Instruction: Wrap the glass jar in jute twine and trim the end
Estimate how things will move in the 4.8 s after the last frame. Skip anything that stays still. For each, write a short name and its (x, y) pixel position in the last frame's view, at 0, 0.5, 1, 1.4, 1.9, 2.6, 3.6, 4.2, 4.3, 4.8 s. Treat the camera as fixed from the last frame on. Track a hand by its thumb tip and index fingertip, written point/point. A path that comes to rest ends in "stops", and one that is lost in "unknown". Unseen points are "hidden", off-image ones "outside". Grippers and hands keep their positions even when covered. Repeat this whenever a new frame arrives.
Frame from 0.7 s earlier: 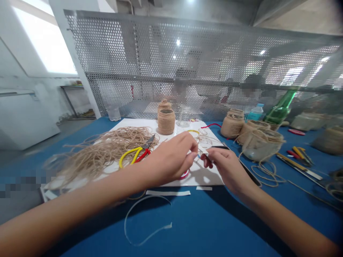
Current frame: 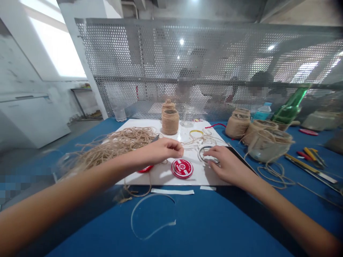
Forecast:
strip of white tape: (187, 150) (182, 174) (182, 174) (183, 175) (182, 177) stops
left hand: (182, 155)/(181, 159) (176, 169)/(171, 173) (176, 168)/(171, 174) (174, 172)/(171, 174) (173, 171)/(170, 173) (173, 173)/(169, 176) (174, 170)/(170, 172) (174, 170)/(170, 171) (174, 170)/(170, 170) (174, 171)/(175, 168)
right hand: (209, 162)/(204, 162) (195, 176)/(195, 181) (195, 174)/(194, 178) (194, 175)/(194, 179) (193, 177)/(191, 179) (195, 177)/(192, 180) (193, 173)/(192, 176) (194, 171)/(192, 173) stops

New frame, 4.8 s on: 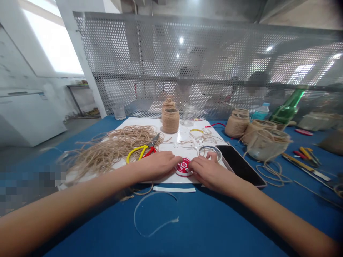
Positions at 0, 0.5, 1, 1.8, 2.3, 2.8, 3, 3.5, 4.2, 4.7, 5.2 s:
red jar lid: (184, 167) (185, 165) (191, 153) (203, 152) (207, 147) (213, 148) (212, 149) (211, 149) (210, 147) (207, 145) (204, 149)
strip of white tape: (183, 175) (185, 170) (191, 153) (200, 156) hidden hidden hidden hidden hidden hidden hidden
left hand: (177, 169)/(177, 167) (185, 175)/(187, 154) (188, 158)/(193, 148) (186, 156)/(192, 146) (196, 156)/(194, 160) (199, 156)/(196, 158) (198, 156)/(195, 158) (198, 158)/(195, 159) (199, 157)/(196, 157) (180, 145)/(179, 149) (167, 142)/(169, 141)
right hand: (197, 171)/(193, 172) (198, 169)/(193, 166) (202, 158)/(203, 148) (211, 150)/(207, 151) (206, 158)/(204, 161) (208, 158)/(206, 163) (208, 159)/(205, 164) (207, 161)/(205, 165) (207, 157)/(205, 162) (216, 150)/(211, 150) (216, 147)/(213, 146)

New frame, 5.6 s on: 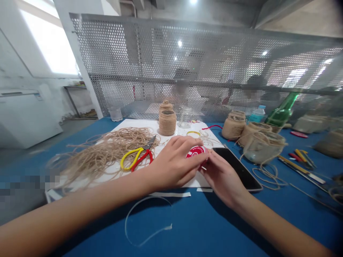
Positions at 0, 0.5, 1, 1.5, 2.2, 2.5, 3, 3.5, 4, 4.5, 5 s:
red jar lid: (197, 153) (201, 155) (202, 155) (201, 156) (198, 161) (199, 160) (192, 167) (180, 167) (181, 164) stops
thin roll of white tape: (215, 156) (215, 156) (215, 156) (215, 156) (215, 156) (215, 156) (215, 156) (202, 156) (209, 152) (206, 156) (203, 156)
left hand: (196, 165)/(207, 156) (199, 186)/(207, 159) (197, 187)/(210, 165) (186, 182)/(201, 166) (187, 186)/(202, 169) (183, 175)/(194, 152) (189, 182)/(198, 146) (180, 185)/(188, 152) (173, 158)/(181, 145) (199, 156)/(200, 153) (197, 152)/(197, 147)
right hand: (208, 152)/(204, 150) (210, 152)/(205, 149) (213, 149)/(209, 147) (212, 149)/(207, 145) (208, 152)/(204, 149) (208, 152)/(207, 150) (200, 158)/(193, 156) (203, 161)/(200, 158) (207, 160)/(206, 162) (206, 154)/(202, 157) (204, 163)/(198, 149)

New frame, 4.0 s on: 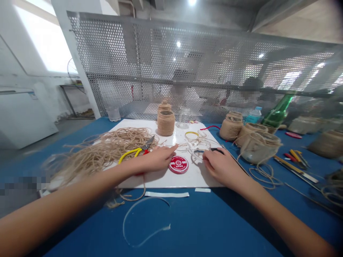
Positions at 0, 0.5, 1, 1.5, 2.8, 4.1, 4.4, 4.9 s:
thin roll of white tape: (208, 152) (204, 156) (201, 156) (204, 152) (206, 150) (205, 158) stops
left hand: (173, 158)/(180, 146) (198, 156)/(199, 153) (196, 152)/(196, 148) (194, 154)/(194, 154) (195, 154)/(193, 148) (172, 163)/(169, 168) (171, 163)/(169, 167) (172, 165)/(169, 164)
right hand: (206, 160)/(205, 162) (205, 154)/(201, 157) (203, 163)/(197, 150) (199, 166)/(195, 149) (200, 164)/(195, 147) (197, 165)/(206, 170) stops

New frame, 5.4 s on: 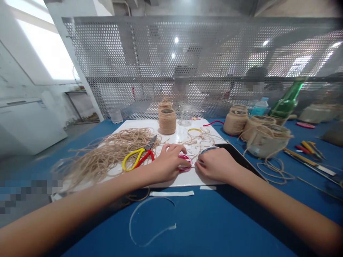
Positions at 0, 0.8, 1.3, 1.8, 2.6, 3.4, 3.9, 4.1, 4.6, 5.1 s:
thin roll of white tape: (208, 153) (206, 155) (205, 156) (202, 154) (209, 148) (209, 148) (202, 146) (201, 147) (200, 149) (199, 153)
strip of white tape: (192, 166) hidden hidden hidden hidden (182, 168) stops
left hand: (185, 167)/(190, 169) (187, 169)/(189, 169) (188, 170)/(187, 169) (183, 172)/(186, 171) (187, 167)/(189, 170) (188, 141)/(192, 140) (176, 158)/(175, 159) (174, 166)/(172, 165) (176, 168)/(177, 167) (174, 167)/(176, 167)
right hand: (197, 162)/(205, 164) (195, 163)/(201, 165) (193, 167)/(195, 168) (191, 167)/(195, 170) (205, 159)/(208, 164) (200, 149)/(201, 156) (203, 154)/(197, 150) (203, 156)/(196, 153) (203, 157)/(197, 162) (201, 158)/(192, 155)

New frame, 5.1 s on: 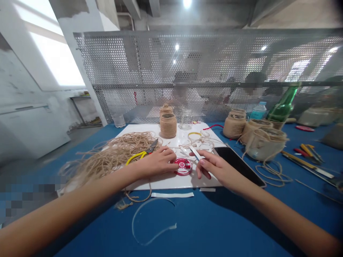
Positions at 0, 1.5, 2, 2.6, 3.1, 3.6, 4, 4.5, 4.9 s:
thin roll of white tape: (198, 156) (205, 160) (212, 152) (210, 154) stops
strip of white tape: hidden hidden (186, 157) (185, 164) stops
left hand: (174, 169)/(176, 169) (198, 163)/(201, 164) (182, 156)/(181, 158) (180, 160)/(179, 166) (179, 163)/(176, 167) (178, 164)/(175, 168) (178, 164)/(174, 169) (178, 166)/(174, 163) (178, 167)/(174, 163)
right hand: (199, 160)/(191, 157) (206, 162)/(195, 165) (212, 161)/(204, 159) (194, 165)/(194, 169) (192, 164)/(193, 168) (188, 166)/(192, 169) (188, 166)/(192, 169) (190, 163)/(194, 165) (188, 166)/(194, 165)

